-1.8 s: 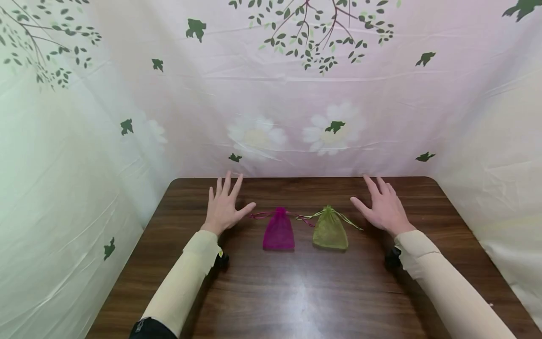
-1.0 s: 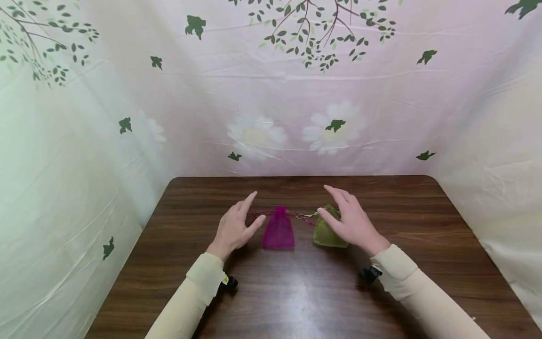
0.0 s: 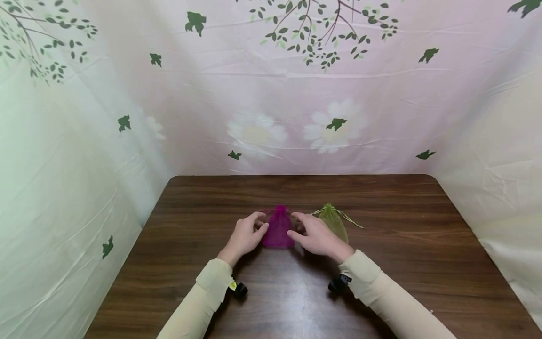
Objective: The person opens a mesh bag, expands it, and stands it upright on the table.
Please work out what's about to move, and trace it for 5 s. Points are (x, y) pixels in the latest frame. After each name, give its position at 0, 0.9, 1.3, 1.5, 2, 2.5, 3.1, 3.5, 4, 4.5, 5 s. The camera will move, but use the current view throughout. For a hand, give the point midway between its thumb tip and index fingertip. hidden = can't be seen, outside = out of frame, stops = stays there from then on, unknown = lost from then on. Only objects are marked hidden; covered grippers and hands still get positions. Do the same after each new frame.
magenta mesh drawstring bag: (279, 230) (280, 230) (284, 230) (285, 231) (287, 232) (287, 235) (285, 240) stops
left hand: (271, 222) (274, 226) (276, 227) stops

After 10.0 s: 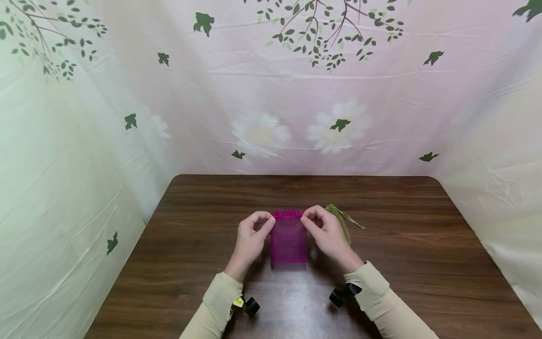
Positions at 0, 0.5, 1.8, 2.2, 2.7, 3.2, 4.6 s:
magenta mesh drawstring bag: (289, 238) (289, 236) (286, 235) (289, 229) (289, 219) (289, 213) (288, 218)
left hand: (278, 221) (277, 219) (274, 217) (278, 219) (279, 219) (280, 218) (286, 229)

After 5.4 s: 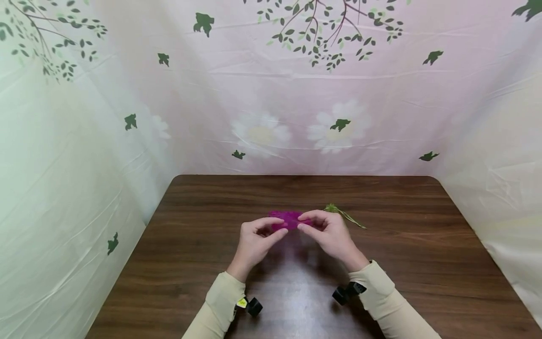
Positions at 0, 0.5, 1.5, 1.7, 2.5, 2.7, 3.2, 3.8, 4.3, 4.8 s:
left hand: (289, 229) (287, 226) (286, 220) (286, 219) (283, 218) (283, 217) (283, 218) stops

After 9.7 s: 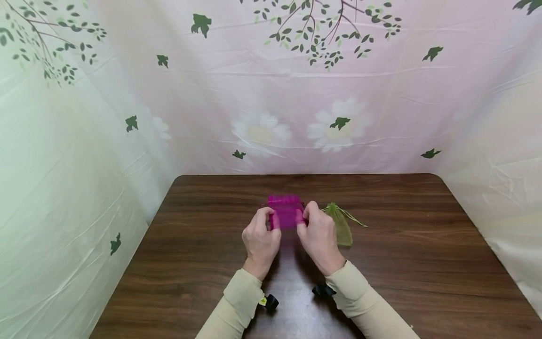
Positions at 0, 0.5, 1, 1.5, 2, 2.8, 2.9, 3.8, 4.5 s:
right hand: (307, 218) (308, 211) (305, 210) (303, 205) (301, 206) (305, 205) (304, 205) (295, 212) (295, 216)

